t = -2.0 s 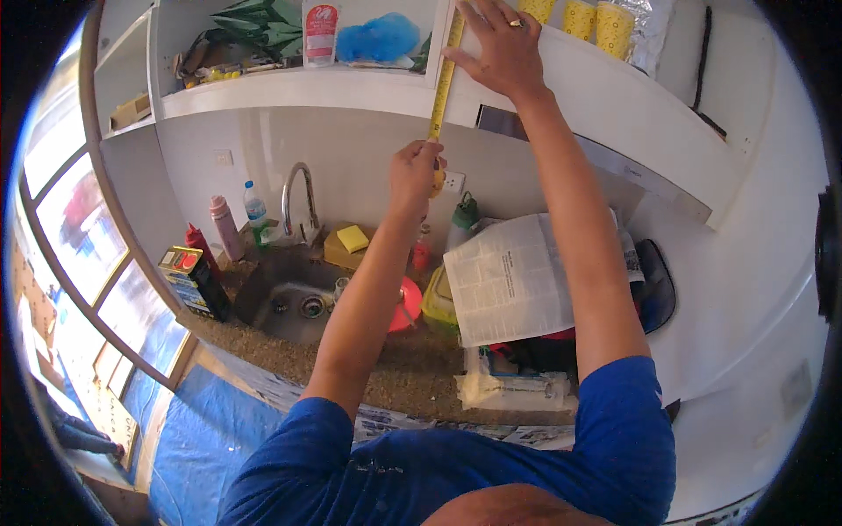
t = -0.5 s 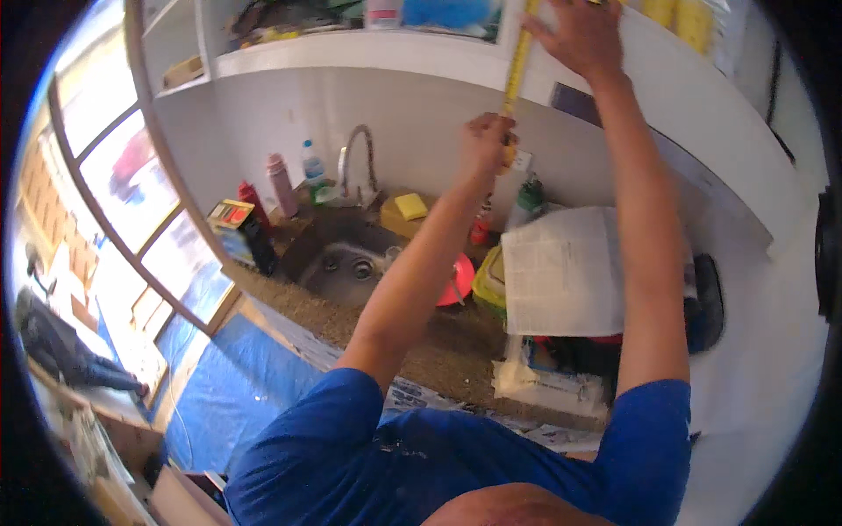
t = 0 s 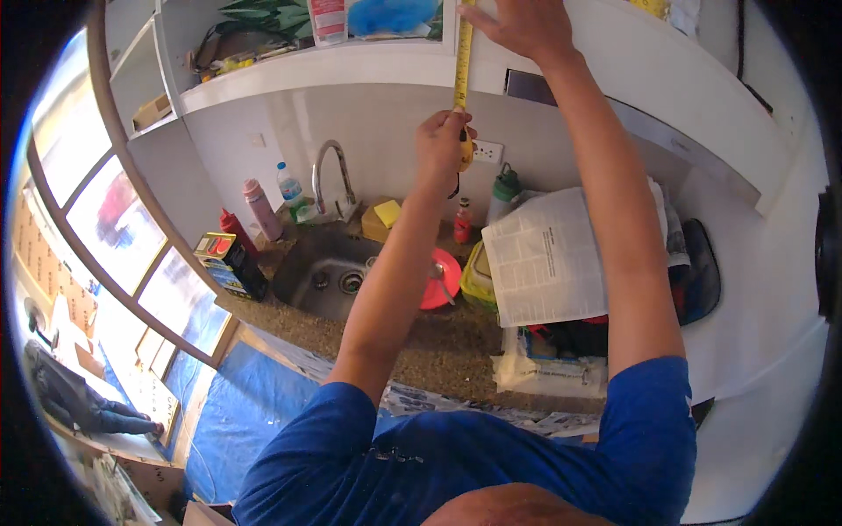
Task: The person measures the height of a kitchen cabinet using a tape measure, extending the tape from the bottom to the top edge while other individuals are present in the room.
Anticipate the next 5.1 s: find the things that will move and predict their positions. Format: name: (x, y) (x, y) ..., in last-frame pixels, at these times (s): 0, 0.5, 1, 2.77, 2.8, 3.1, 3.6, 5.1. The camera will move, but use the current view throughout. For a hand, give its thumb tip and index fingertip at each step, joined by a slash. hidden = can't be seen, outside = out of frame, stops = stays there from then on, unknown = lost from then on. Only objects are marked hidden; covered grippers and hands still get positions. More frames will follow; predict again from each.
yellow tape measure: (464, 150) (464, 151) (466, 152) (456, 147) (457, 147) (444, 143) (466, 146) (498, 191)
left hand: (461, 110)/(469, 119) (460, 111)/(467, 118) (461, 110)/(469, 119) (448, 105)/(458, 115) (449, 105)/(458, 114) (438, 111)/(445, 114) (461, 106)/(472, 115) (498, 158)/(504, 167)
right hand: (468, 8)/outside (468, 7)/outside (470, 8)/outside (457, 14)/outside (457, 14)/outside (445, 12)/outside (470, 8)/outside outside

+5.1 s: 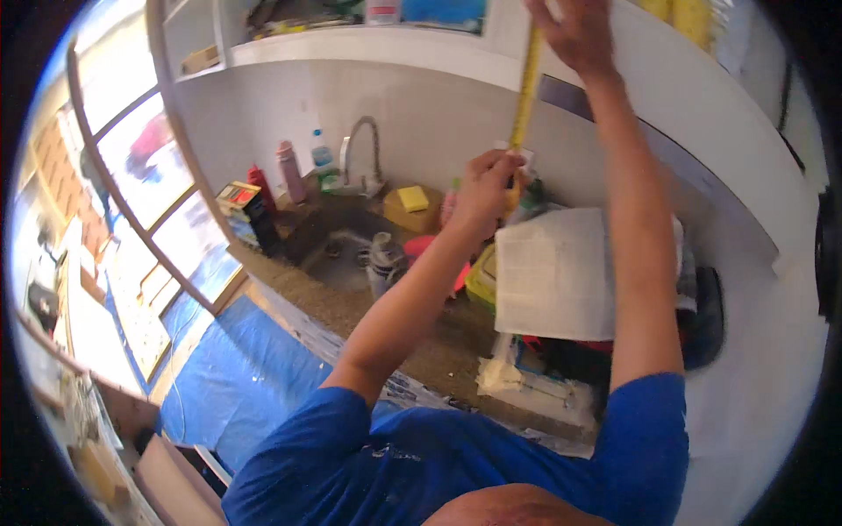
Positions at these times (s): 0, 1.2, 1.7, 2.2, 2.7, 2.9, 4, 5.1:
yellow tape measure: (512, 188) (410, 419) (311, 412) (247, 416) (238, 385) (221, 380) (186, 358) (189, 282)
left hand: (519, 158)/(524, 168) (413, 387)/(427, 383) (305, 396)/(320, 400) (233, 399)/(245, 403) (226, 367)/(236, 371) (211, 365)/(220, 370) (188, 351)/(190, 359) (185, 285)/(185, 292)
right hand: outside (353, 277)/(319, 257) (281, 371)/(259, 359) (263, 356)/(255, 334) (181, 153)/(182, 140) (176, 85)/(178, 78) (190, 22)/(196, 17) outside

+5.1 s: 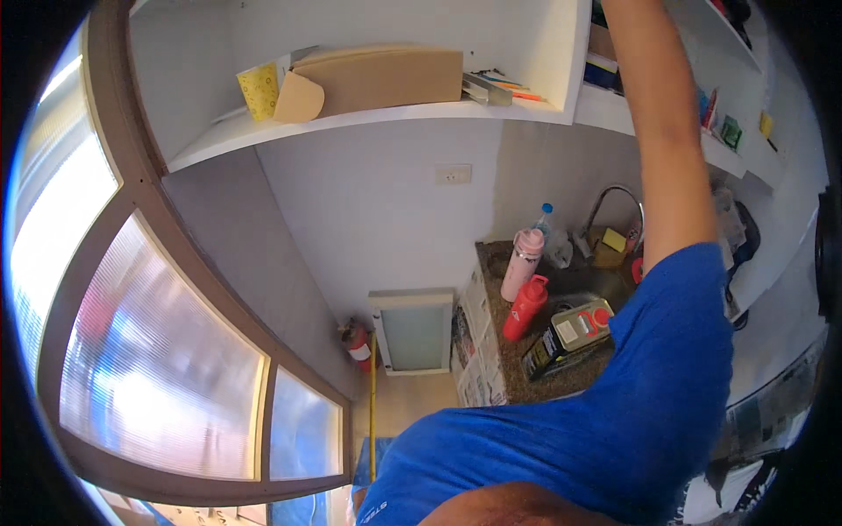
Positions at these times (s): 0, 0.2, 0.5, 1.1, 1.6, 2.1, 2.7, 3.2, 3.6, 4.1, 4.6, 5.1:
yellow tape measure: (372, 473) (372, 485) (360, 489) (356, 506) (481, 486) (513, 445) (587, 376) (606, 338) (591, 330) (646, 326) (643, 325) (639, 331)
silver-white aluminum profile strip: (485, 89) (485, 89) (494, 90) (650, 92) (723, 351) (739, 351) (738, 272) (739, 236) (718, 235) (739, 249) (729, 241) (788, 218)
left hand: (374, 481)/(378, 488) (374, 482)/(376, 488) (369, 489)/(369, 494) (366, 509)/(360, 511) (380, 470)/(374, 477) (518, 433)/(510, 443) (595, 369)/(590, 376) (612, 326)/(610, 336) (599, 313)/(597, 322) (652, 305)/(651, 314) (652, 308)/(650, 318) (645, 312)/(642, 321)
right hand: outside (460, 44)/(492, 11) (454, 96)/(481, 89) (688, 107)/(663, 103) (708, 436)/(716, 395) (716, 382)/(725, 369) (732, 290)/(729, 288) (733, 245)/(734, 246) (718, 247)/(721, 246) (735, 257)/(736, 255) (732, 249)/(730, 248) (774, 236)/(780, 229)

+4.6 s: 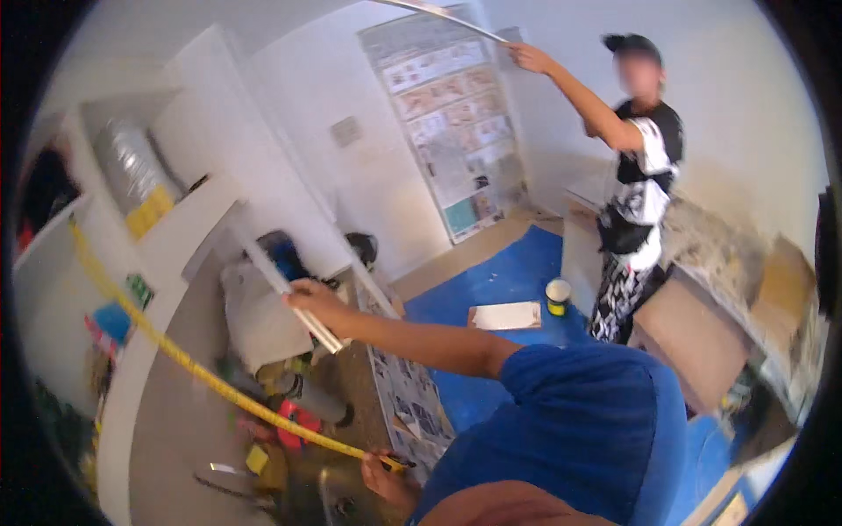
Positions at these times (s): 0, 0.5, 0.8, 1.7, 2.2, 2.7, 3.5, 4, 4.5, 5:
yellow tape measure: (392, 464) (398, 460) (394, 470) (385, 478) (428, 500) outside (409, 483) (405, 490) (424, 482) (409, 452)
silver-white aluminum profile strip: (283, 287) (265, 157) (281, 235) (298, 278) (304, 273) (218, 217) (189, 221) (186, 219) (182, 237) (188, 233)
left hand: (367, 453)/(380, 450) (372, 452)/(383, 450) (366, 461)/(381, 458) (358, 471)/(369, 468) (397, 495)/(411, 489) outside/(399, 522) (384, 485)/(397, 481) (382, 492)/(394, 489) (393, 487)/(405, 482) (379, 458)/(389, 456)
right hand: (291, 293)/(292, 289) (276, 216)/(276, 186) (295, 279)/(295, 244) (302, 293)/(306, 287) (306, 268)/(306, 276) (207, 205)/(212, 214) (182, 211)/(207, 202) (182, 234)/(181, 228) (179, 222)/(187, 227) (189, 234)/(195, 224)

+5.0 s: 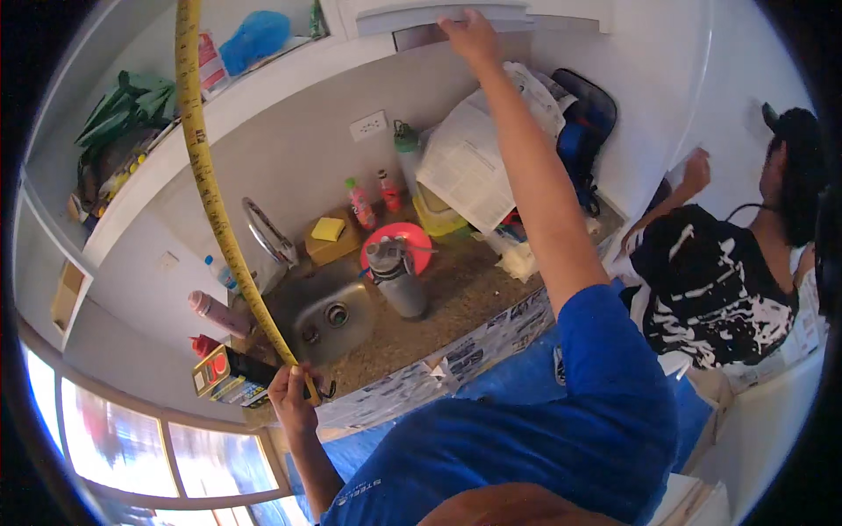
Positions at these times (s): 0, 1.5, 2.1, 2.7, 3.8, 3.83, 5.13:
yellow tape measure: (312, 387) (354, 364) (374, 359) (457, 243) (403, 166) (398, 169) (383, 189)
silver-white aluminum profile strip: (445, 17) (436, 24) (448, 13) (449, 19) (451, 10) (450, 9) (386, 28)
left hand: (295, 364)/(309, 368) (335, 343)/(348, 348) (357, 336)/(371, 340) (443, 222)/(454, 229) (383, 135)/(393, 140) (380, 138)/(390, 143) (358, 148)/(371, 154)
right hand: (441, 21)/(467, 15) (443, 21)/(470, 11) (445, 22)/(471, 12) (440, 27)/(466, 18) (423, 25)/(414, 5) (422, 25)/(412, 6) (425, 21)/(419, 2)

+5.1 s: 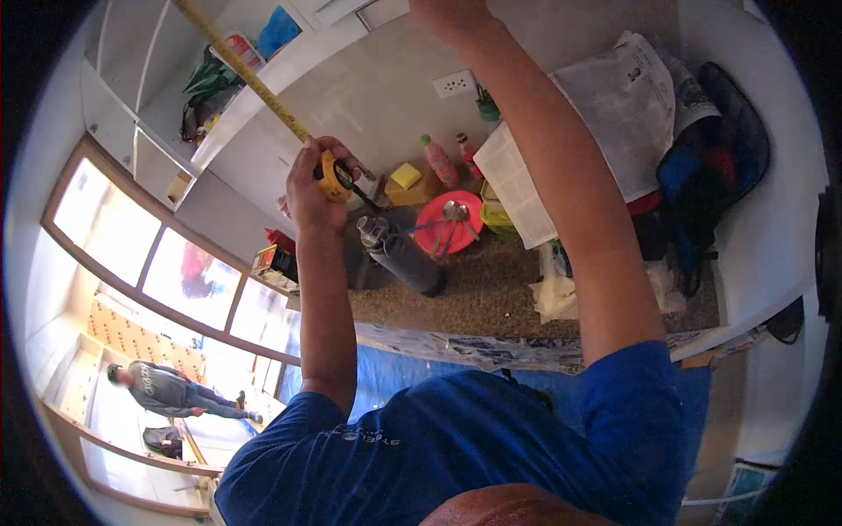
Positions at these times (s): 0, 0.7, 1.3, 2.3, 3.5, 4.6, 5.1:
yellow tape measure: (334, 178) (332, 177) (341, 175) (372, 38) (352, 24) (417, 25) (451, 210)
silver-white aluminum profile strip: (345, 8) (344, 11) (342, 9) outside outside outside outside
left hand: (307, 141)/(331, 142) (306, 142)/(330, 143) (314, 139)/(337, 140) outside outside outside (480, 190)/(491, 198)

